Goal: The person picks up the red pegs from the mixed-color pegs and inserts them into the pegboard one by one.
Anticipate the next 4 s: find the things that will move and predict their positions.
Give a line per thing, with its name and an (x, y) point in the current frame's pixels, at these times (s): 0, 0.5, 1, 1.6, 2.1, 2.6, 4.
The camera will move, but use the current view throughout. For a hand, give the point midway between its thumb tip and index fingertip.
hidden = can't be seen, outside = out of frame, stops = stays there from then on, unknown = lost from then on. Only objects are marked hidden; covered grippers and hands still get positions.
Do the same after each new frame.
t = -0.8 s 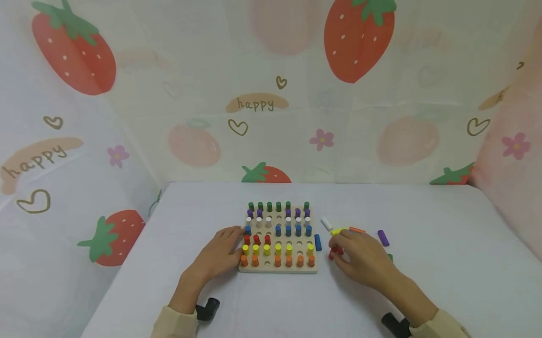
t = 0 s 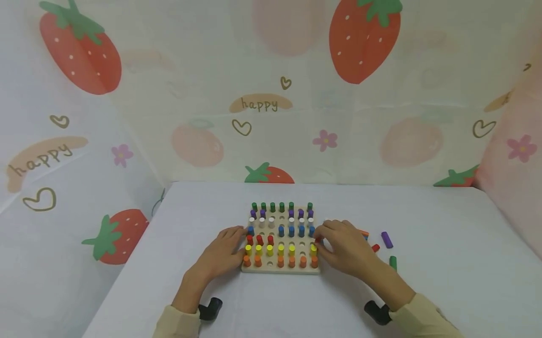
red wooden peg: (318, 243) (310, 240) (302, 237) (291, 238) (284, 238) stops
right hand: (309, 239) (301, 236) (295, 236) (284, 235) (277, 236) (274, 235) (291, 238)

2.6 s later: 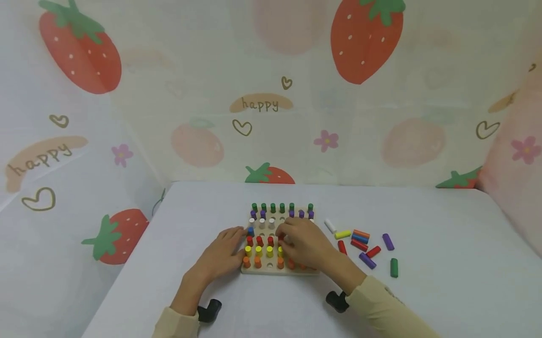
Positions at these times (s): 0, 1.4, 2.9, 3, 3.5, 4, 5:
right hand: (274, 236) (291, 240) (335, 249) (335, 249) (338, 250) (341, 247) (335, 244)

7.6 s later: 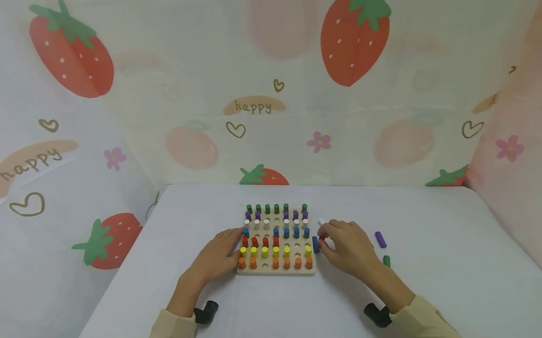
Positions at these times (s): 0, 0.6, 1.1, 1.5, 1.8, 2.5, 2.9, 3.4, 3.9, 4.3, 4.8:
red wooden peg: (321, 241) (314, 239) (304, 239) (296, 240) (292, 239) (288, 239) stops
right hand: (312, 237) (305, 235) (295, 236) (288, 236) (284, 238) (281, 237) (281, 237) (283, 236) (280, 238) (280, 238) (292, 238)

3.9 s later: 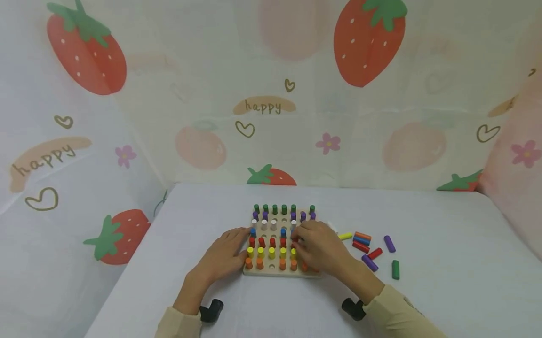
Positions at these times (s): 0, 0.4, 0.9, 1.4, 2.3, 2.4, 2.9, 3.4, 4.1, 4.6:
right hand: (288, 239) (288, 239) (300, 240) (320, 244) (346, 246) (349, 246) (359, 248) (366, 252) stops

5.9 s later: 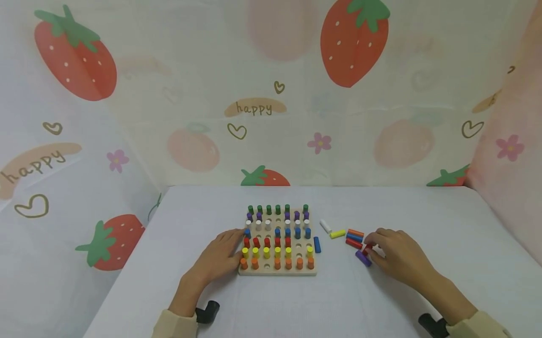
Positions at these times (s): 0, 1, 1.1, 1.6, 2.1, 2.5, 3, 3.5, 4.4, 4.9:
red wooden peg: (367, 249) (358, 240) (357, 241) (348, 243) (339, 243) (328, 242) (318, 240) (308, 239) (300, 239) (298, 240)
right hand: (357, 245) (348, 237) (347, 237) (340, 239) (329, 238) (319, 237) (309, 237) (301, 237) (292, 238) (290, 240)

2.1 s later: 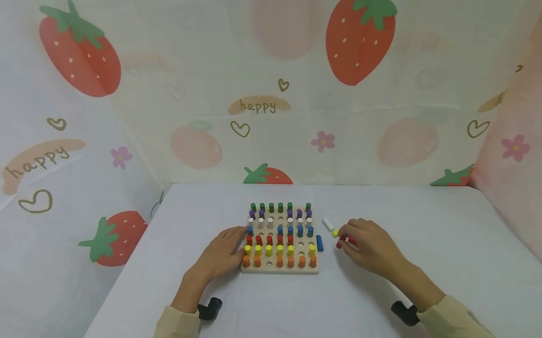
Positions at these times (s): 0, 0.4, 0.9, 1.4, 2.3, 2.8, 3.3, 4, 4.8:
red wooden peg: (341, 242) (330, 241) (320, 239) (311, 238) (302, 238) stops
right hand: (332, 237) (321, 236) (312, 235) (303, 236) (294, 237) (292, 238) (301, 235) (329, 237) (349, 241)

